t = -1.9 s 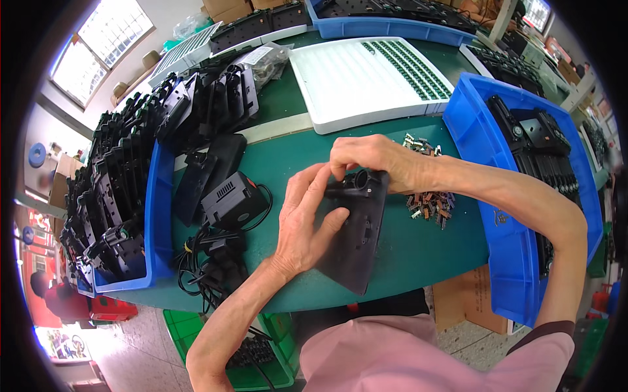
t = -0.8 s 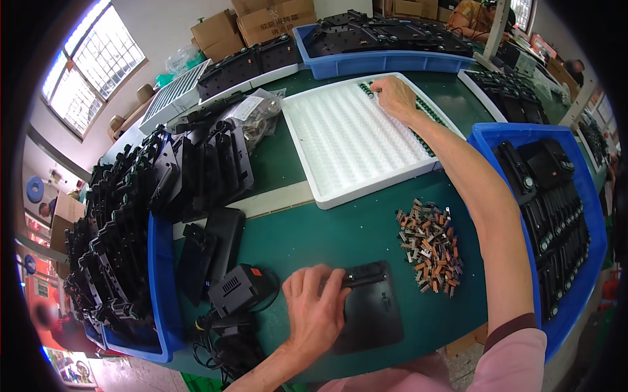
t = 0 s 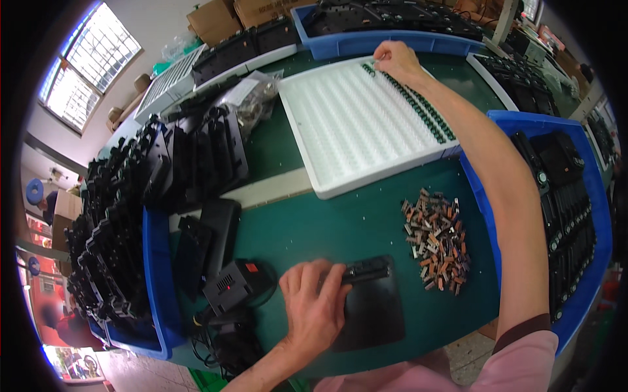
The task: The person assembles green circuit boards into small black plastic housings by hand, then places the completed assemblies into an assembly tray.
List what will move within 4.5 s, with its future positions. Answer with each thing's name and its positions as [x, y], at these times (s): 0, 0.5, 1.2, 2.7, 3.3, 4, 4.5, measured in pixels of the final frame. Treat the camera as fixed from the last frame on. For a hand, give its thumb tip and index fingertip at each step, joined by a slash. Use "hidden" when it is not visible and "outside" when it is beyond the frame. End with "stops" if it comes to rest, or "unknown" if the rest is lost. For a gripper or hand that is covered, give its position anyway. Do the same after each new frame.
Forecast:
small round green circuit board: [376, 62] [356, 249] [375, 275] [375, 282] [375, 277] stops
left hand: [343, 288]/[341, 267] [349, 276]/[344, 260] [349, 275]/[349, 260] [344, 275]/[342, 258] [344, 274]/[342, 258] [343, 280]/[341, 263] [343, 274]/[341, 258]
right hand: [374, 65]/[376, 57] [372, 228]/[361, 218] [396, 250]/[395, 241] [391, 260]/[387, 253] [385, 254]/[389, 248] [382, 260]/[385, 251] [392, 237]/[385, 232]

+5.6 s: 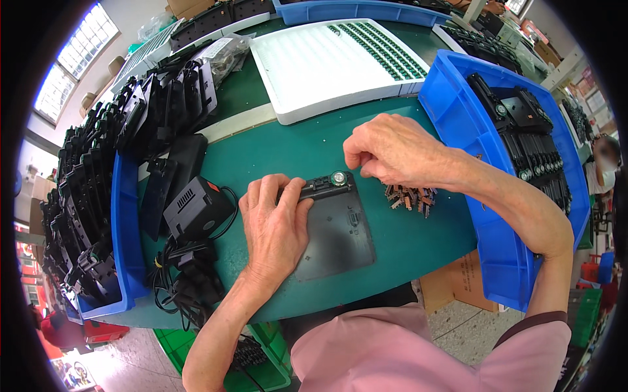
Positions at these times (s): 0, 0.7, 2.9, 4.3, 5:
small orange connector: hidden hidden [367, 180] [353, 216] [352, 215]
right hand: [371, 167]/[361, 162] [389, 171]/[381, 165] [377, 185]/[373, 175] [360, 223]/[353, 210] [349, 182]/[345, 164]

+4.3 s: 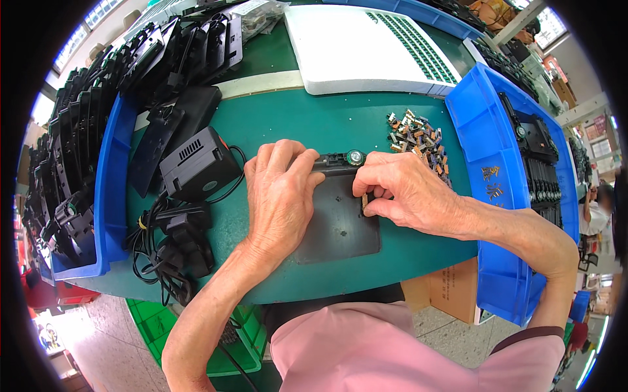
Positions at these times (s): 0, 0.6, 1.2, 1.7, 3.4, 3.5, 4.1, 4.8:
black plastic housing plate: [337, 209] [337, 209] [336, 210] [368, 156] [519, 129] [521, 131] [530, 133] [530, 133]
black plastic housing plate: hidden hidden hidden hidden hidden hidden [218, 35] [228, 44]
small orange connector: [365, 203] [364, 201] [364, 201] [407, 156] [528, 140] [531, 141] hidden hidden
left hand: [314, 179]/[313, 159] [313, 179]/[311, 159] [314, 173]/[313, 147] [279, 159]/[281, 128] [291, 165]/[283, 146] [293, 166]/[286, 146] [316, 178]/[312, 152] [328, 177]/[322, 154]
right hand: [372, 210]/[368, 196] [371, 166]/[369, 147] [363, 176]/[351, 155] [417, 123]/[411, 99] [546, 129]/[548, 125] [547, 126]/[549, 121] [335, 102]/[332, 93] [239, 64]/[249, 63]

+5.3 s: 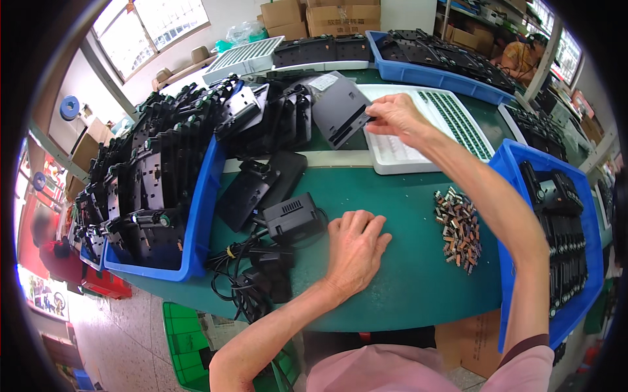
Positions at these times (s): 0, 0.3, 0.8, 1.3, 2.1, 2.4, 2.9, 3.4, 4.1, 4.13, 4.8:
black plastic housing plate: [341, 112] [412, 149] [400, 245] [401, 242] [398, 257] [394, 251] [393, 251] [395, 243] [396, 245] [396, 245] [389, 257]
small round green circuit board: hidden hidden hidden hidden hidden hidden hidden hidden [421, 95] [423, 92] [400, 227]
left hand: [383, 239]/[382, 220] [358, 226]/[360, 205] [367, 227]/[366, 205] [368, 238]/[370, 218] [386, 259]/[390, 222] [384, 242]/[377, 214] [379, 249]/[375, 217] [380, 253]/[374, 223] [379, 253]/[374, 223] [378, 252]/[375, 222] [370, 238]/[373, 220]
right hand: [366, 110]/[365, 110] [444, 178]/[441, 154] [420, 283]/[413, 278] [426, 265]/[416, 255] [388, 224]/[368, 206] [388, 218]/[374, 206] [434, 99]/[428, 96] [424, 104]/[419, 100] [424, 98]/[423, 95] [425, 97]/[423, 93] [403, 231]/[398, 223]

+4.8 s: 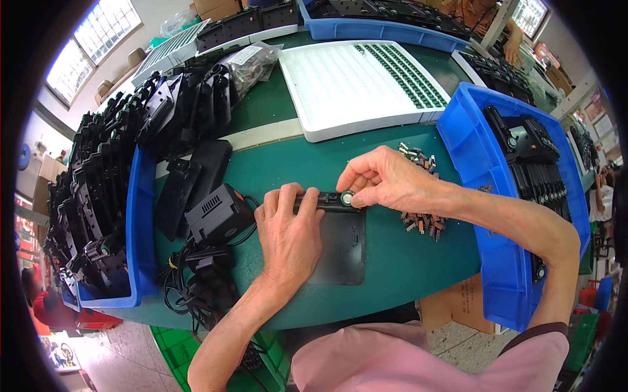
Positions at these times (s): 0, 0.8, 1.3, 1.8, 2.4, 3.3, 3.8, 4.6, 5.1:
small orange connector: hidden hidden hidden hidden hidden hidden [374, 163] [362, 176] [364, 231]
right hand: [351, 203]/[344, 194] [362, 202]/[356, 191] [359, 206]/[362, 191] [365, 199]/[355, 191] [360, 196]/[357, 193] [394, 151]/[385, 144] [388, 163]/[377, 158] [371, 183]/[364, 176] [377, 238]/[368, 232]

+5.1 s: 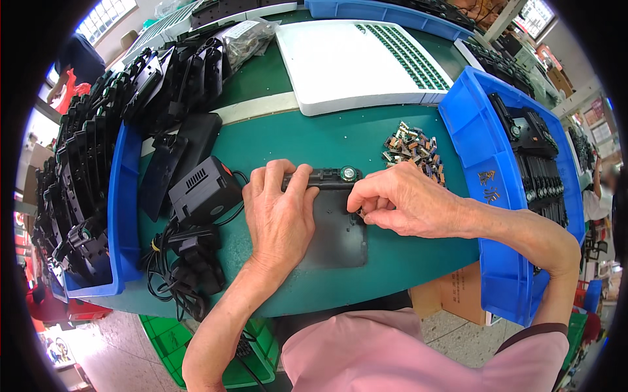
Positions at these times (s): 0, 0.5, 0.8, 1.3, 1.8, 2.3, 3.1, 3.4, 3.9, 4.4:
black plastic housing plate: [332, 220] [329, 220] [331, 220] [331, 220] [331, 222] [335, 224] [335, 193] [453, 134] [532, 122] [515, 123]
small orange connector: [361, 213] [358, 213] [357, 213] [358, 215] [356, 217] [359, 214] [365, 187] [485, 150] [543, 135] [525, 134]
left hand: [307, 191]/[306, 172] [309, 191]/[307, 171] [309, 191]/[308, 170] [310, 192]/[308, 171] [309, 194]/[307, 173] [310, 196]/[308, 176] [290, 183]/[268, 143] [288, 179]/[265, 144] [291, 181]/[270, 149] [294, 182]/[273, 153]
right hand: [375, 220]/[364, 214] [372, 229]/[362, 224] [363, 222]/[355, 210] [362, 222]/[355, 210] [365, 227]/[359, 212] [364, 188]/[354, 166] [369, 150]/[360, 140] [495, 126]/[487, 99] [555, 134]/[558, 122] [541, 130]/[542, 122]

